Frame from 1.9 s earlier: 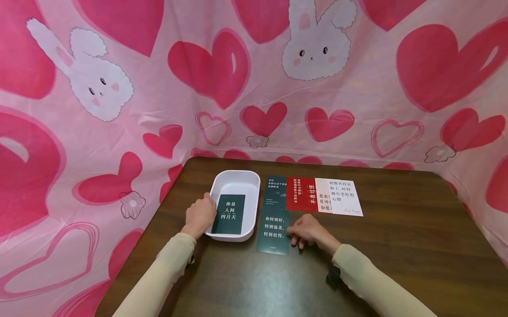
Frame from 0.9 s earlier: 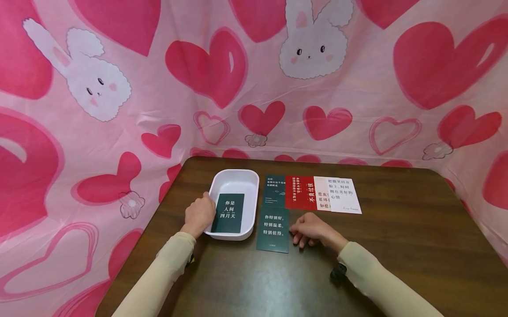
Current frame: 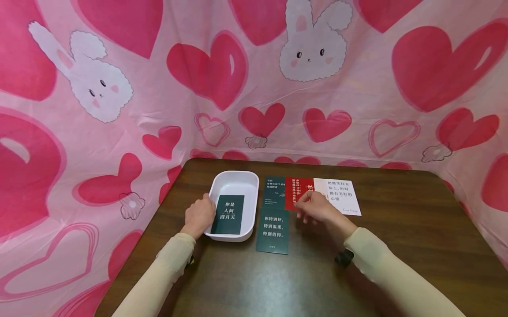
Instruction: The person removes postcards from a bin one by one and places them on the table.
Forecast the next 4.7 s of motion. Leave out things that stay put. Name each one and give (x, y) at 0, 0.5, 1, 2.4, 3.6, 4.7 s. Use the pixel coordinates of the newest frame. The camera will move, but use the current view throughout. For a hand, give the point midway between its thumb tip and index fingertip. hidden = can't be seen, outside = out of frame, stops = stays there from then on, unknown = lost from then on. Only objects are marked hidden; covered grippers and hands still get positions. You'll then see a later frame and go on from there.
right hand: (296, 206) (286, 182) (257, 171) (227, 199) stops

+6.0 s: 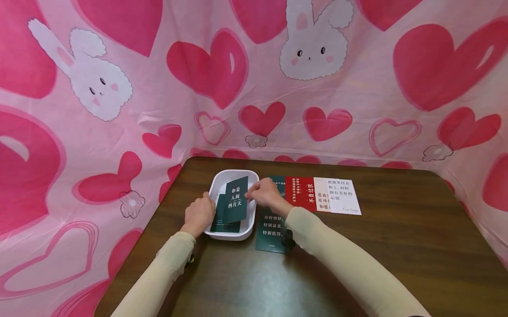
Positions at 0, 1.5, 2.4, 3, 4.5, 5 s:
dark green postcard with large white text: (235, 201) (248, 209) (259, 210) (268, 215) (287, 231) (288, 232)
right hand: (245, 196) (260, 205) (275, 208) (283, 214) (302, 231) (304, 235)

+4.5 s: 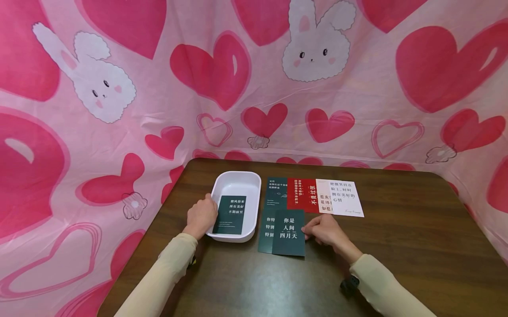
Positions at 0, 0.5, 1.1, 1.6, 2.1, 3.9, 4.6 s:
right hand: (305, 233) (307, 236) (308, 239) (307, 238) (307, 237) (308, 234) (306, 215)

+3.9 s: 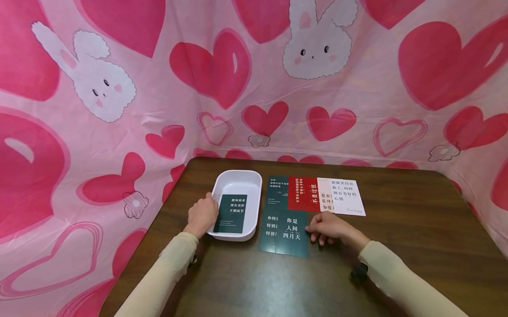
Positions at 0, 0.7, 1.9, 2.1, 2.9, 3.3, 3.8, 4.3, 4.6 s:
right hand: (309, 233) (307, 214) (259, 183) (248, 184) (234, 199) (235, 197) (238, 193) (238, 193) (236, 200)

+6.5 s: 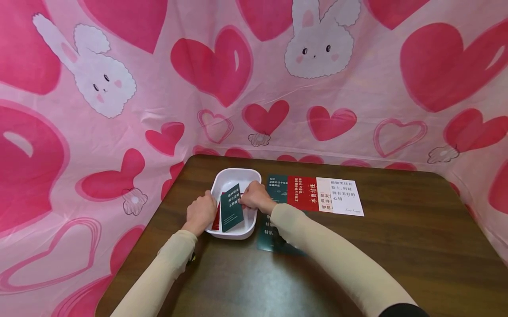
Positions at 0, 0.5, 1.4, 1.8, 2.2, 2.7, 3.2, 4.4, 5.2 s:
dark green postcard with small white text: (232, 208) (234, 207) (239, 204) (242, 204) (248, 205) (256, 207) (265, 211) (291, 219) (303, 225)
right hand: (239, 204) (240, 203) (247, 200) (252, 200) (259, 201) (268, 206) (278, 209) (308, 221) (320, 228)

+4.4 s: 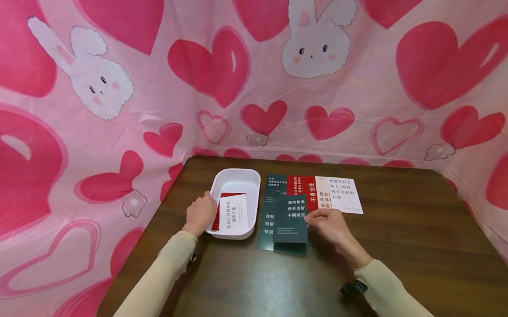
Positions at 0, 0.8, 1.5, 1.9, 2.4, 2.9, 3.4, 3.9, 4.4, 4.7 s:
dark green postcard with small white text: (291, 218) (302, 225) (307, 230) stops
right hand: (307, 219) (319, 227) (324, 232) (324, 233) (324, 235) stops

